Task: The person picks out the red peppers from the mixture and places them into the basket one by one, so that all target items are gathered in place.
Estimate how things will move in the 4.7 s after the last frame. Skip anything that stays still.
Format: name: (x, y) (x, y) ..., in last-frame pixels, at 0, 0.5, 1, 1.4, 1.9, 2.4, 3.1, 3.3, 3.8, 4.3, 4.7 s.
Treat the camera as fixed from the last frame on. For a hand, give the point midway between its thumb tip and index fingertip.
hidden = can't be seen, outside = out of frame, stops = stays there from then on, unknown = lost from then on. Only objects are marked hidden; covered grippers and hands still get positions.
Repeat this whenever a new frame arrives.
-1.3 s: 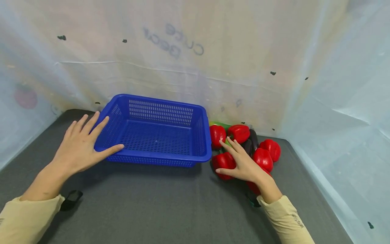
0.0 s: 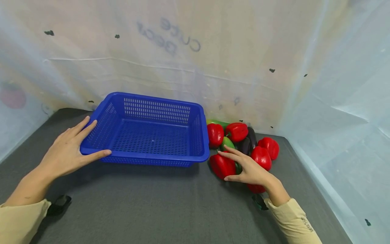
red bell pepper: (222, 166) (222, 166) (223, 156) (225, 150) (225, 138) (218, 129) (203, 120) (197, 118) (184, 117) (172, 113) (162, 109)
right hand: (218, 167) (219, 166) (220, 157) (221, 151) (221, 140) (214, 131) (198, 121) (194, 120) (180, 117) (166, 113) (156, 108)

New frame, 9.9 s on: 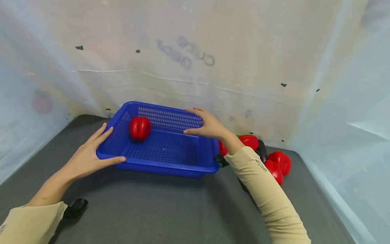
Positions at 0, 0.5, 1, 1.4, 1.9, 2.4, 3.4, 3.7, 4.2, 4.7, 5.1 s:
red bell pepper: (223, 148) (223, 148) (223, 148) (223, 148) (223, 148) (226, 145) (226, 140) (227, 138) (228, 130) (225, 121) (218, 116)
right hand: (182, 121) (196, 123) (210, 128) (218, 132) (218, 140) (218, 144) (220, 139) (220, 137) (222, 130) (219, 120) (211, 116)

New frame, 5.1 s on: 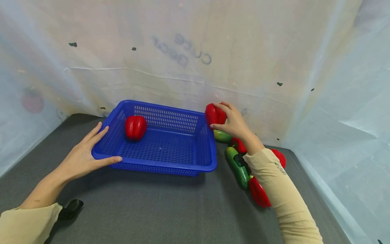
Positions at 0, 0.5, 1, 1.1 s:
red bell pepper: (215, 115) (201, 110) (189, 110) (187, 111)
right hand: (208, 115) (195, 110) (182, 109) (179, 110)

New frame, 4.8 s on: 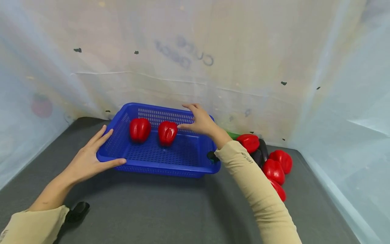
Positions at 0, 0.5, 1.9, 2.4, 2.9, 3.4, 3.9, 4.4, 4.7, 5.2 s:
red bell pepper: (249, 143) (249, 143) (249, 143) (249, 143) (249, 143) (244, 143) (245, 145) (243, 142) (241, 136) (239, 133)
right hand: (176, 116) (184, 114) (220, 128) (225, 133) (230, 137) (237, 143) (241, 146) (238, 141) (236, 134) (234, 130)

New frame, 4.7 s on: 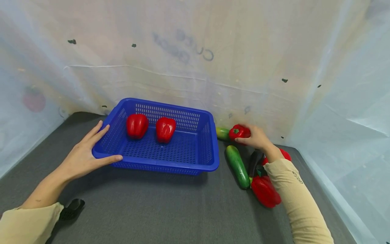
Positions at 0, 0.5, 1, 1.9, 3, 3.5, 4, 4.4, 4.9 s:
red bell pepper: (240, 134) (238, 130) (234, 129) (227, 119) (209, 115) (202, 116) (197, 124) (194, 131) (192, 134)
right hand: (235, 131) (233, 127) (228, 125) (222, 118) (204, 110) (195, 108) (189, 117) (187, 125) (187, 126)

